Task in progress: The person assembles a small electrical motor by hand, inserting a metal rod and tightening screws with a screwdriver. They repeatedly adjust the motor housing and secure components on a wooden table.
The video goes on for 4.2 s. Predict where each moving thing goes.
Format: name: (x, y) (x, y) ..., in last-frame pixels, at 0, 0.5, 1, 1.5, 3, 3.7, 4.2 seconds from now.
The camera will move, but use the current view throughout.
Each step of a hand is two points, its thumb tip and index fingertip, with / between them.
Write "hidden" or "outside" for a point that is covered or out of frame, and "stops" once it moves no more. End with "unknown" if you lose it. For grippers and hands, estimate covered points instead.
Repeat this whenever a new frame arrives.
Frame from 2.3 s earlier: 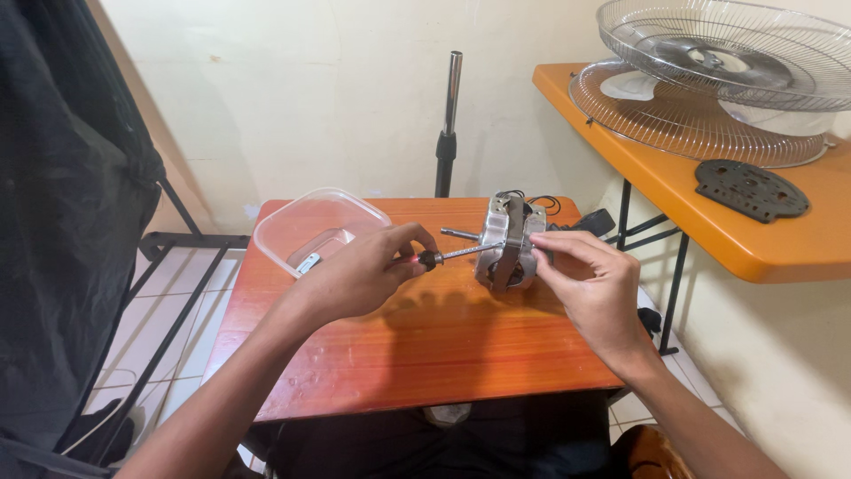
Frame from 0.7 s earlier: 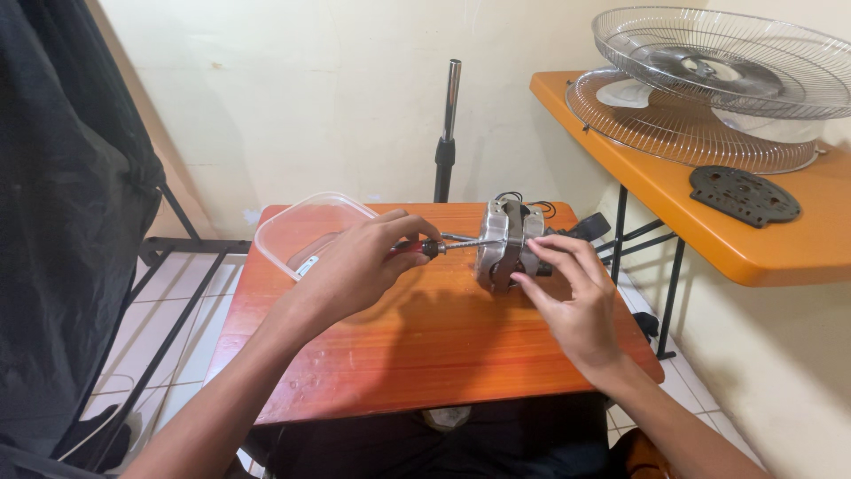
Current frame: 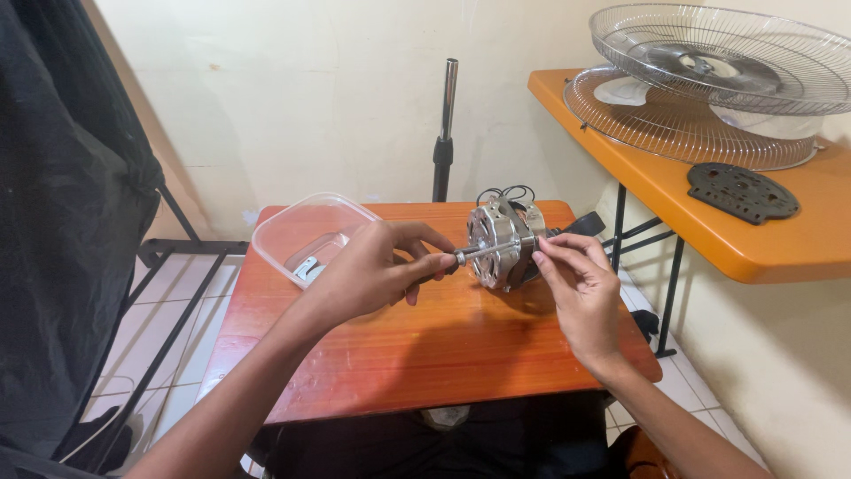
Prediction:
left hand: (450, 263)/(449, 260) (450, 267)/(446, 257) (451, 268)/(446, 256) (450, 275)/(442, 257) (420, 279)/(439, 253) (445, 285)/(442, 248) (454, 290)/(444, 255)
right hand: (538, 258)/(536, 240) (543, 249)/(539, 236) (540, 249)/(539, 239) (543, 248)/(538, 237) (543, 254)/(541, 233) (518, 273)/(536, 237) (500, 277)/(534, 228)

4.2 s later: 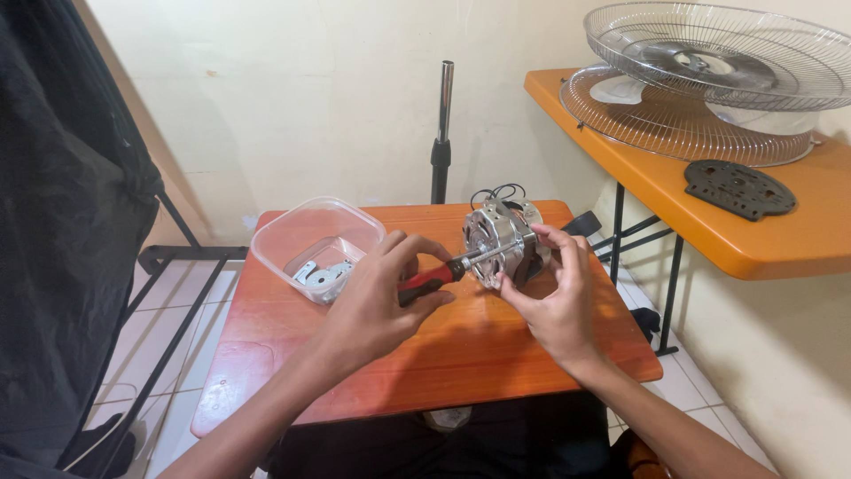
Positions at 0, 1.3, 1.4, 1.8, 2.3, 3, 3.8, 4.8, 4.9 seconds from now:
left hand: (452, 291)/(442, 256) (448, 266)/(425, 249) (445, 264)/(425, 250) (467, 291)/(452, 248) (460, 289)/(447, 243) (437, 267)/(425, 236) (447, 290)/(445, 264) (457, 285)/(450, 258) (441, 286)/(458, 254)

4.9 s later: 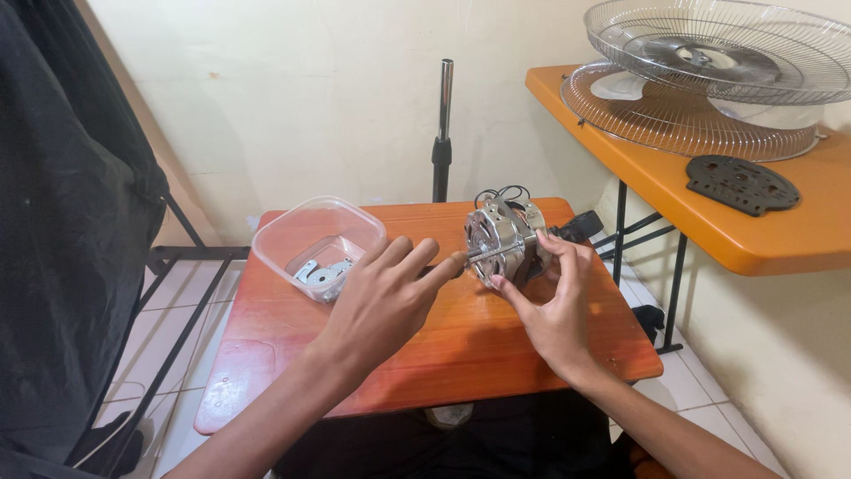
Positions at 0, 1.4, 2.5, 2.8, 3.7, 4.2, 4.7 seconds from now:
left hand: (437, 286)/(454, 253) (441, 281)/(465, 251) (445, 283)/(461, 255) (438, 289)/(451, 257) (453, 275)/(442, 259) (457, 266)/(457, 261) (452, 279)/(459, 249)

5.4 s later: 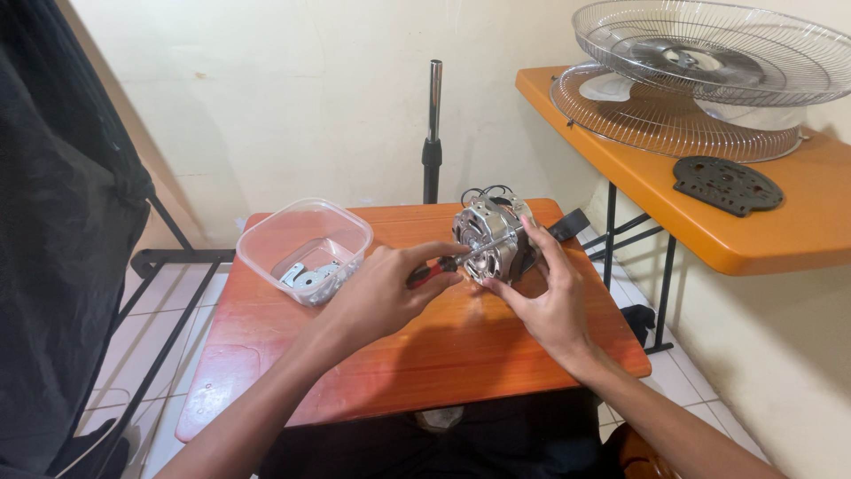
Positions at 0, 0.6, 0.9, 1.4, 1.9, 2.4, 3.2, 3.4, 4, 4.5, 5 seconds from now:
red and black screwdriver: (448, 265) (452, 262) (451, 266) (324, 210) (244, 215) (286, 242) (300, 263) (301, 261) (336, 204) stops
clear plastic parts container: (304, 251) (304, 251) (304, 251) (304, 251) (305, 249) (328, 257) (329, 257) (327, 255) (345, 189) (358, 169) (364, 148)
left hand: (458, 279)/(463, 250) (442, 282)/(472, 245) (452, 279)/(462, 248) (330, 231)/(320, 201) (278, 238)/(247, 204) (302, 251)/(278, 224) (314, 262)/(288, 234) (314, 259)/(286, 231) (342, 206)/(323, 182) (345, 202)/(328, 179) (345, 195)/(329, 176)
right hand: (486, 282)/(522, 217) (485, 286)/(512, 220) (485, 283)/(510, 220) (456, 270)/(447, 236) (357, 269)/(335, 256) (393, 265)/(384, 261) (401, 267)/(385, 270) (392, 263)/(376, 265) (410, 246)/(386, 241) (414, 237)/(383, 239) (412, 240)/(394, 232)

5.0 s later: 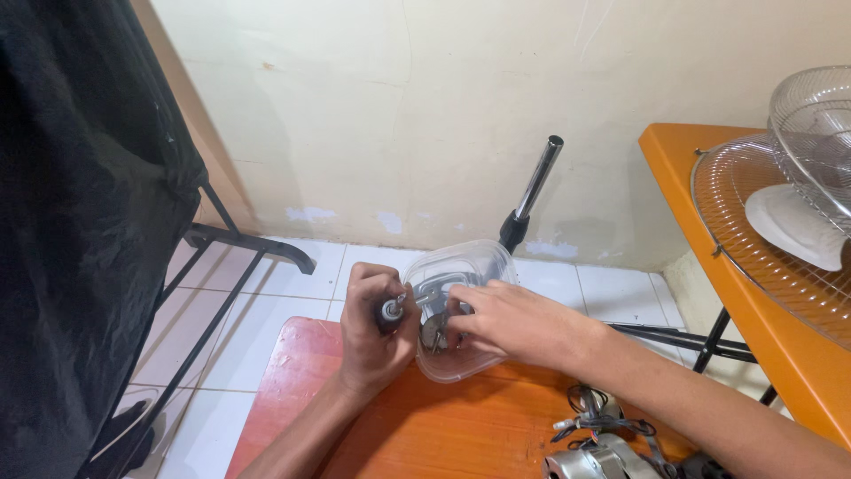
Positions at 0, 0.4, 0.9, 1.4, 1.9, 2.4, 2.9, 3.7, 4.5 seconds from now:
red and black screwdriver: (391, 310) (402, 306) (398, 273) (399, 262) (401, 261) (398, 259) (397, 241) (401, 249) (381, 259)
clear plastic parts container: (460, 310) (467, 304) (457, 275) (455, 269) (454, 277) (454, 281) (455, 293) (438, 324) (394, 323)
small silver screw: hidden hidden (465, 307) (464, 308) (463, 314) (471, 314) (474, 307) (474, 297) (476, 289)
left hand: (406, 295)/(392, 285) (418, 296)/(401, 280) (412, 269)/(396, 252) (408, 265)/(392, 245) (411, 267)/(394, 245) (409, 266)/(393, 244) (406, 261)/(397, 230) (406, 278)/(411, 238) (382, 278)/(392, 252)
right hand: (477, 349)/(456, 333) (472, 337)/(463, 321) (473, 315)/(467, 301) (472, 319)/(467, 304) (473, 319)/(464, 310) (480, 318)/(470, 313) (484, 308)/(473, 305) (481, 301)/(472, 295) (478, 302)/(476, 291)

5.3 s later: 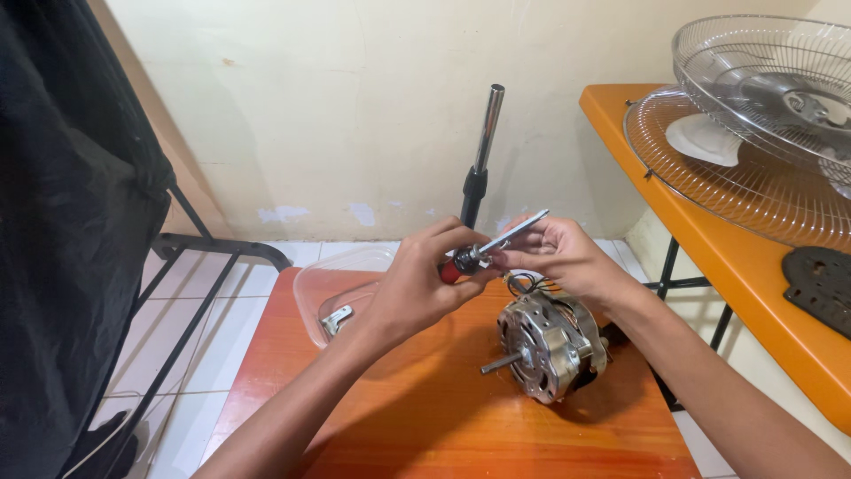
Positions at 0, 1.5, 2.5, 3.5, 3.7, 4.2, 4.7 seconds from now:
red and black screwdriver: (469, 259) (489, 306) (495, 315) (483, 301) stops
silver electric fan motor: (552, 343) (578, 371) (578, 385) (569, 398) (568, 399) (565, 399) (552, 395)
small silver screw: (505, 246) (609, 282) (566, 280) (535, 325) (538, 326) hidden hidden
left hand: (490, 276)/(490, 251) (518, 325)/(511, 319) (523, 335)/(522, 322) (518, 314)/(511, 306) stops
right hand: (504, 256)/(498, 243) (619, 286)/(595, 280) (580, 285)/(570, 266) (541, 334)/(540, 324) (545, 334)/(546, 318) (545, 341)/(543, 331) (529, 334)/(531, 325)

